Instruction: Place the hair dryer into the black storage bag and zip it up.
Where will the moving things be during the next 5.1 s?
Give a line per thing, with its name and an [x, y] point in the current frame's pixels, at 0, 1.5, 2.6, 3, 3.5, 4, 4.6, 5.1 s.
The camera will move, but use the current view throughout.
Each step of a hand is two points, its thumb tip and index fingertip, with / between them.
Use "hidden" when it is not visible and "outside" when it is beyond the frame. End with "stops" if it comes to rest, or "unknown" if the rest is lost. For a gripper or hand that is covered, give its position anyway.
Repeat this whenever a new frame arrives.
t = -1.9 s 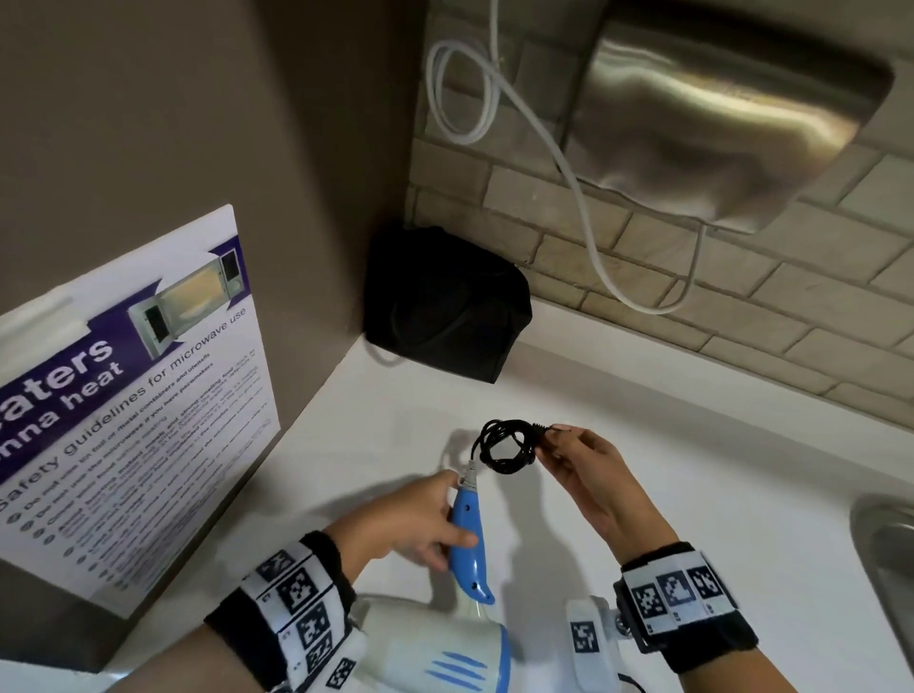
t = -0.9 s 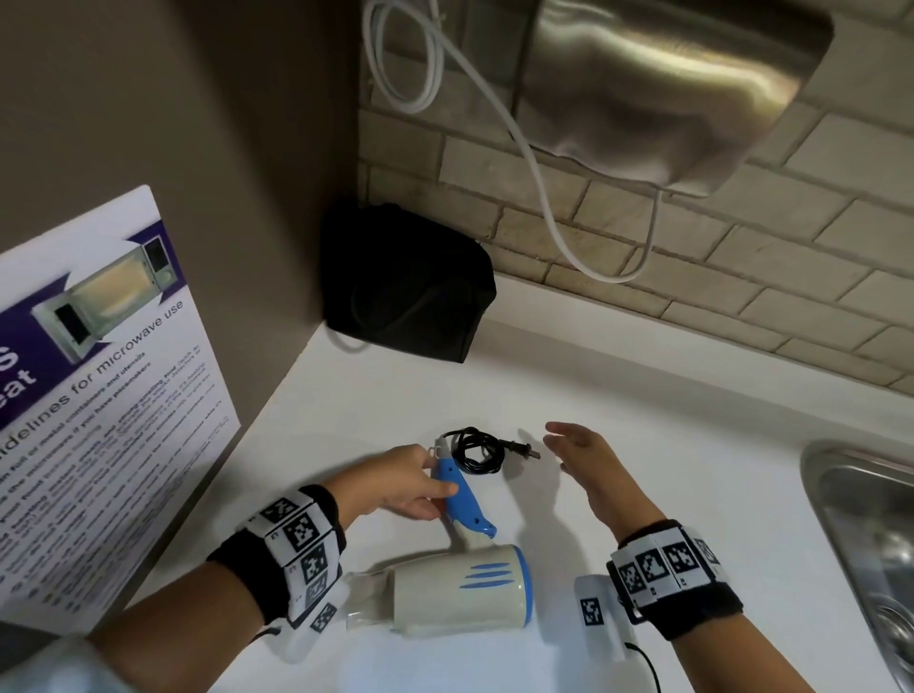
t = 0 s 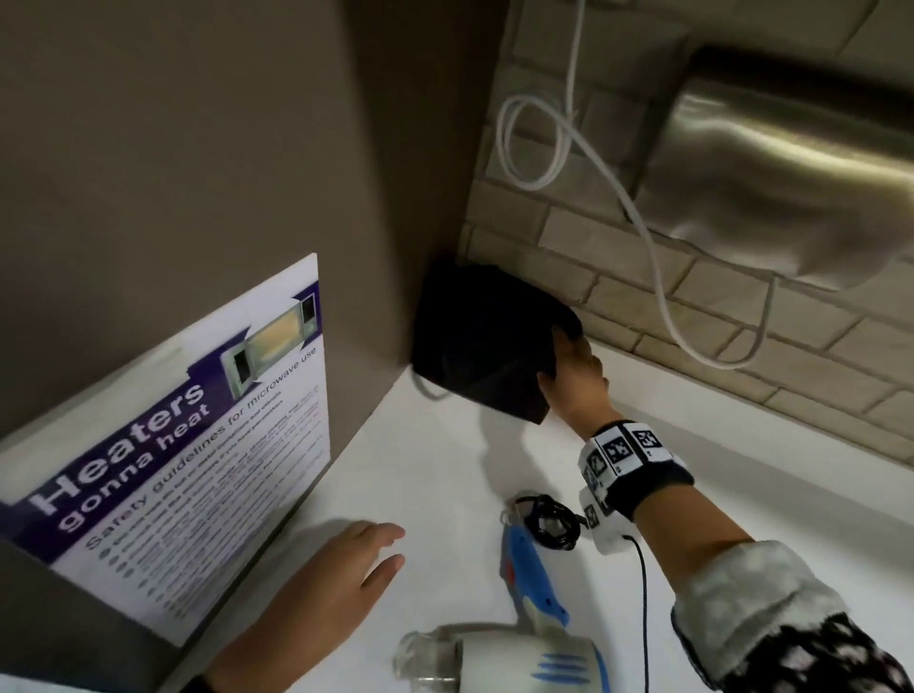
black zippered storage bag: [488, 340] [412, 512] [420, 523] [418, 501] [422, 492] [424, 455] [409, 476] [420, 465]
left hand: [408, 560]/[409, 532] [394, 503]/[393, 440] [372, 488]/[384, 458] [358, 500]/[395, 480] [388, 455]/[395, 434] [370, 427]/[376, 410] [364, 421]/[369, 408] [367, 418]/[373, 406]
right hand: [546, 373]/[557, 331] [494, 419]/[483, 414] [513, 481]/[510, 479] [519, 383]/[516, 393] [449, 430]/[445, 435] [356, 543]/[347, 552] [411, 549]/[369, 537] [365, 552]/[362, 538]

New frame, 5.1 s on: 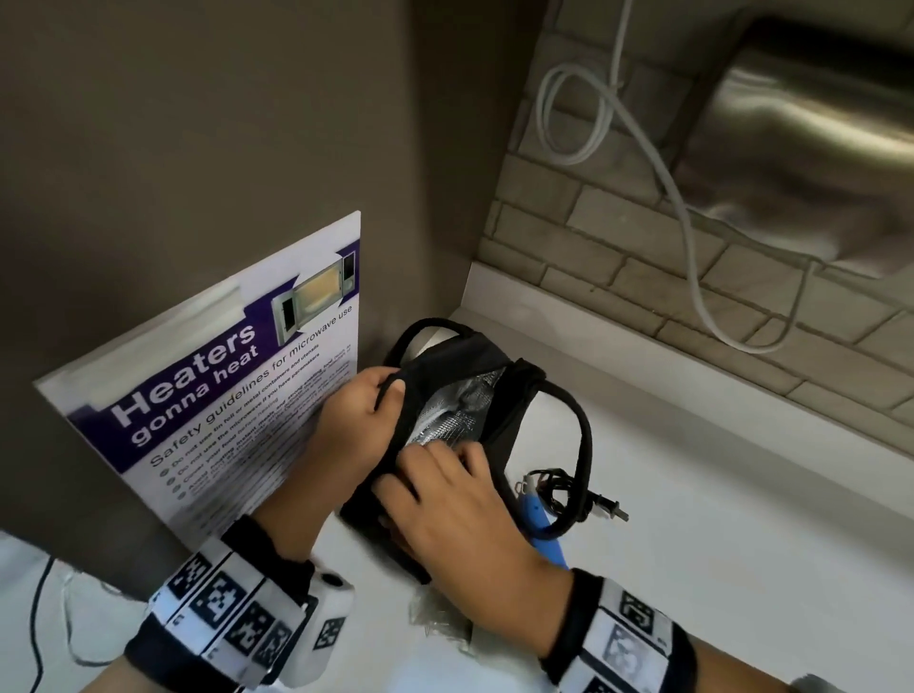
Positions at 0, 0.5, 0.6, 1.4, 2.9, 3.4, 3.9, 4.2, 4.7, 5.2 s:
white and blue hair dryer with black cord: [500, 640] [500, 640] [500, 640] [500, 640] [591, 487] [516, 415] [535, 413] [518, 387] [494, 309] [418, 500]
black zippered storage bag: [446, 426] [442, 418] [447, 420] [448, 438] [416, 526] [416, 526] [416, 526] [416, 526] [435, 451] [457, 472]
left hand: [397, 378]/[401, 368] [399, 375]/[409, 371] [405, 373]/[414, 370] [403, 385]/[404, 366] [589, 570]/[600, 428] [506, 459]/[517, 378] [528, 447]/[544, 371] [485, 394]/[495, 352] [410, 399]/[398, 396] [398, 386]/[386, 377]
right hand: [393, 499]/[390, 487] [392, 481]/[398, 504] [374, 509]/[389, 532] [547, 445]/[545, 393] [676, 434]/[658, 415] [621, 406]/[609, 364] [569, 426]/[572, 383] [588, 428]/[588, 380] [576, 313]/[594, 284] [503, 435]/[482, 426]

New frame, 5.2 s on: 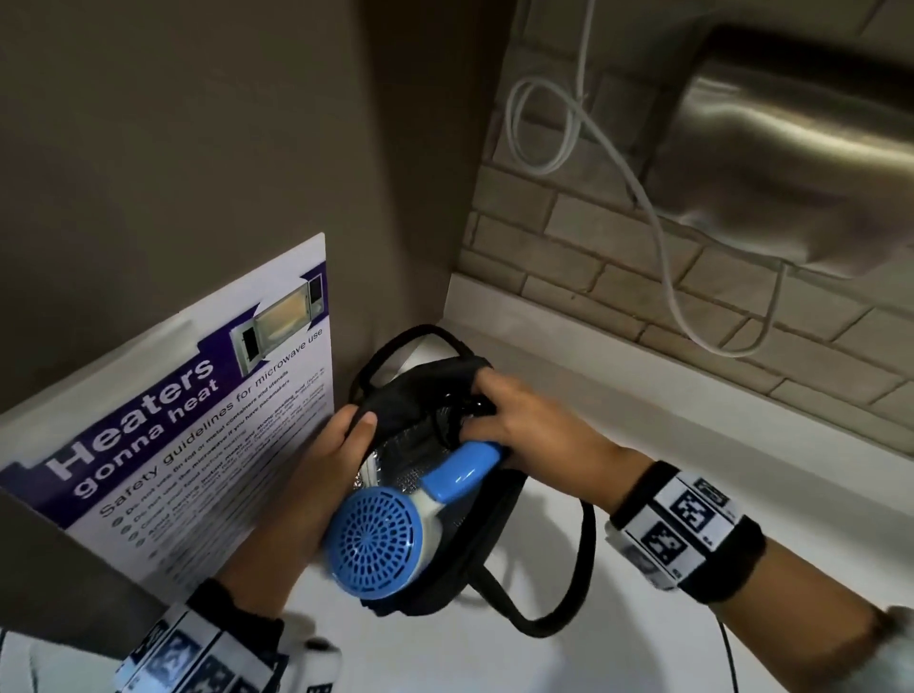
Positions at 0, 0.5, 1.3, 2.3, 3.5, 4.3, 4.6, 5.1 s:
white and blue hair dryer with black cord: [397, 529] [430, 513] [420, 500] [415, 474] [411, 474] hidden hidden hidden
black zippered storage bag: [440, 493] [455, 500] [435, 510] [455, 497] [438, 497] [470, 484] [483, 482] [467, 493]
left hand: [375, 409]/[363, 398] [399, 428]/[395, 408] [379, 467]/[373, 406] [401, 444]/[400, 438] [385, 507]/[379, 535] [417, 481]/[388, 504] [425, 512]/[426, 485] [411, 524]/[396, 521]
right hand: [485, 454]/[463, 445] [469, 463]/[460, 460] [453, 460]/[464, 465] [427, 531]/[410, 455] [450, 463]/[448, 474] [421, 478]/[421, 484] [426, 481]/[421, 480] [521, 413]/[521, 413]

